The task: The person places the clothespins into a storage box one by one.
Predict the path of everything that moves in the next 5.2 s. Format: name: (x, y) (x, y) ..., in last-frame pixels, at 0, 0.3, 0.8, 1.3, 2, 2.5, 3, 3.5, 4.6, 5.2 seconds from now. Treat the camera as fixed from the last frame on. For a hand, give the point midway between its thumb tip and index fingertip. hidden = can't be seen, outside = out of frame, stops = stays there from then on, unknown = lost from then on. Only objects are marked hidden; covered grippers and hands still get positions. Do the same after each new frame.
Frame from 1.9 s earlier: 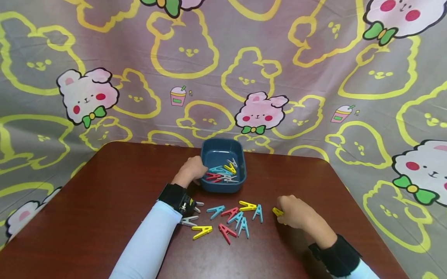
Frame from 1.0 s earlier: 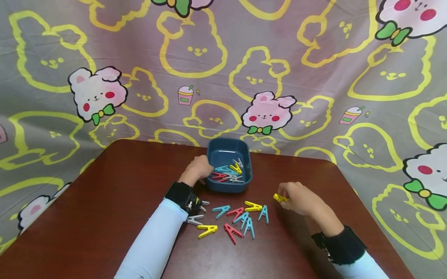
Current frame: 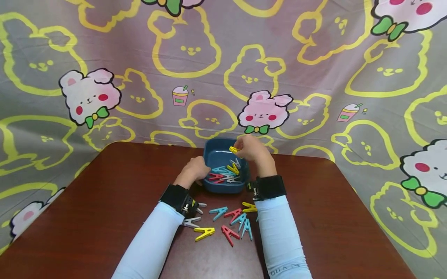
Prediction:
yellow clothespin: (234, 150) (223, 154) (224, 158) stops
right hand: (235, 152) (225, 155) (223, 156) (225, 154) (230, 152) (246, 181) (252, 206) stops

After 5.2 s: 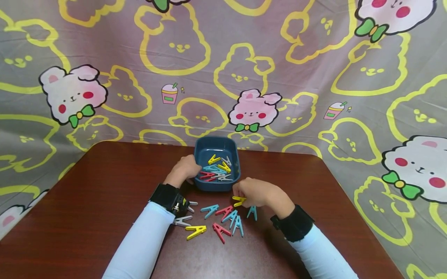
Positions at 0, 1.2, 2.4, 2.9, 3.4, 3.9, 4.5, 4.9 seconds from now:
yellow clothespin: (239, 201) (224, 154) (217, 158) stops
right hand: (240, 205) (224, 156) (221, 158) (221, 158) (225, 153) (238, 152) (249, 193) (252, 220)

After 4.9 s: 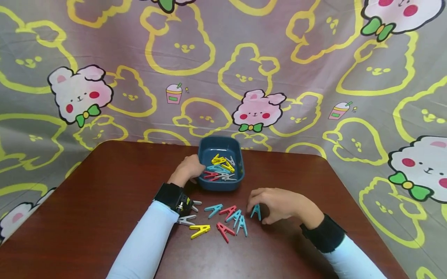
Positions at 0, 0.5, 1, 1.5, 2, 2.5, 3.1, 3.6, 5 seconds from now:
light blue clothespin: (256, 211) (256, 211) (255, 209) (255, 208) (256, 207) (259, 197) (239, 163) (228, 143) (226, 144)
right hand: (255, 221) (254, 221) (253, 220) (251, 218) (251, 216) (253, 205) (234, 167) (227, 145) (228, 145)

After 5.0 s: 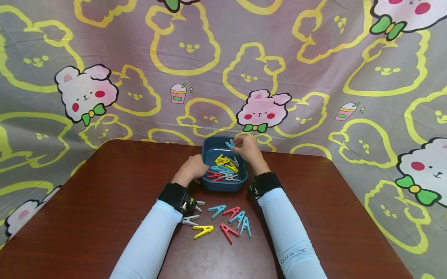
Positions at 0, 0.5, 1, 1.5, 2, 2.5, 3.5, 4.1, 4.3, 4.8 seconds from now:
light blue clothespin: (230, 144) (232, 156) stops
light blue clothespin: (245, 226) (245, 226) (245, 226) (245, 226) (245, 226) (246, 229) (248, 233) stops
right hand: (232, 146) (233, 144) (236, 140) (238, 132) (241, 183) (250, 232) (248, 241) stops

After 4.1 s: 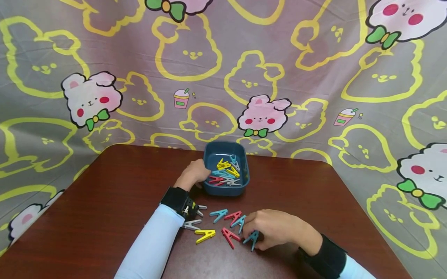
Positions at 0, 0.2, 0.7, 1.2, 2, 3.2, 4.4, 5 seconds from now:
light blue clothespin: (251, 238) (252, 238) (253, 237) (250, 229) (244, 183) (230, 149) (227, 157) (227, 157)
right hand: (249, 248) (250, 247) (250, 246) (249, 237) (243, 187) (231, 151) (231, 152) (249, 154)

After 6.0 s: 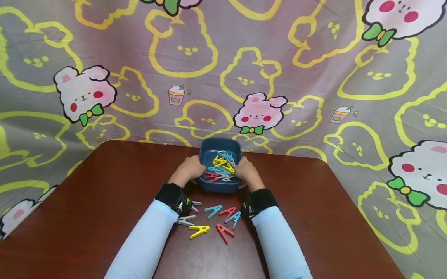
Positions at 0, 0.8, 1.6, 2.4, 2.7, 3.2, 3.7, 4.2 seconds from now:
yellow clothespin: hidden (173, 211) (175, 208) (175, 205) (182, 192) (208, 155) (213, 153) (212, 157)
left hand: (202, 167) (176, 203) (176, 215) (177, 211) (185, 196) (210, 158) (214, 155) (213, 158)

